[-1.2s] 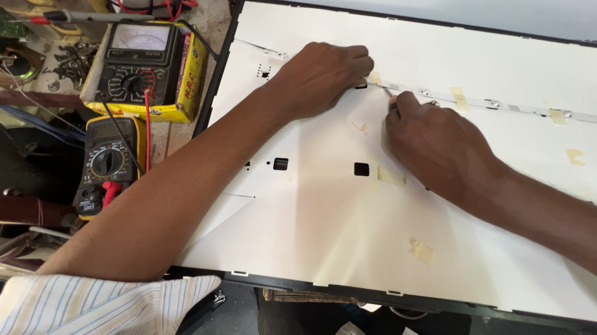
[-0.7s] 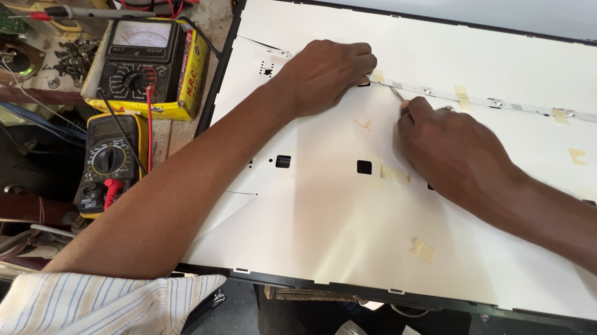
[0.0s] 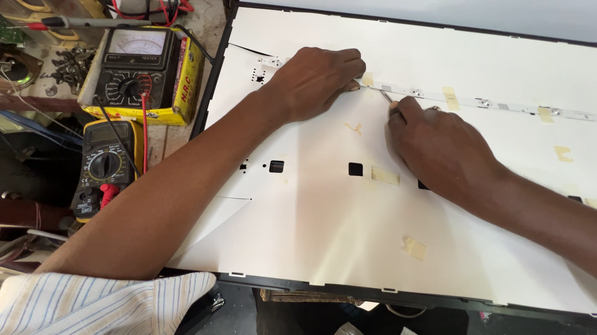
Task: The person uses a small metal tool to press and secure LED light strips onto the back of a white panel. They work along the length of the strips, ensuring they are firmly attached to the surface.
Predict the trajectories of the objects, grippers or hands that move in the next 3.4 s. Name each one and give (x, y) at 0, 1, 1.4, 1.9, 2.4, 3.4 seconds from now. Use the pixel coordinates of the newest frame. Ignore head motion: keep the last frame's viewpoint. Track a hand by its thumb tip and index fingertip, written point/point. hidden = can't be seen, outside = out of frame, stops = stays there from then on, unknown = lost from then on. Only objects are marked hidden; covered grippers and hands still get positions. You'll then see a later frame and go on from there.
left hand: (355, 84)/(345, 80) (345, 77)/(346, 78) (355, 79)/(347, 79) (348, 74)/(346, 78) (358, 76)/(354, 79) (364, 72)/(357, 76)
right hand: (410, 139)/(411, 126) (399, 129)/(406, 123) (400, 131)/(404, 115) (409, 133)/(406, 111) (403, 128)/(404, 110) (408, 130)/(416, 119)

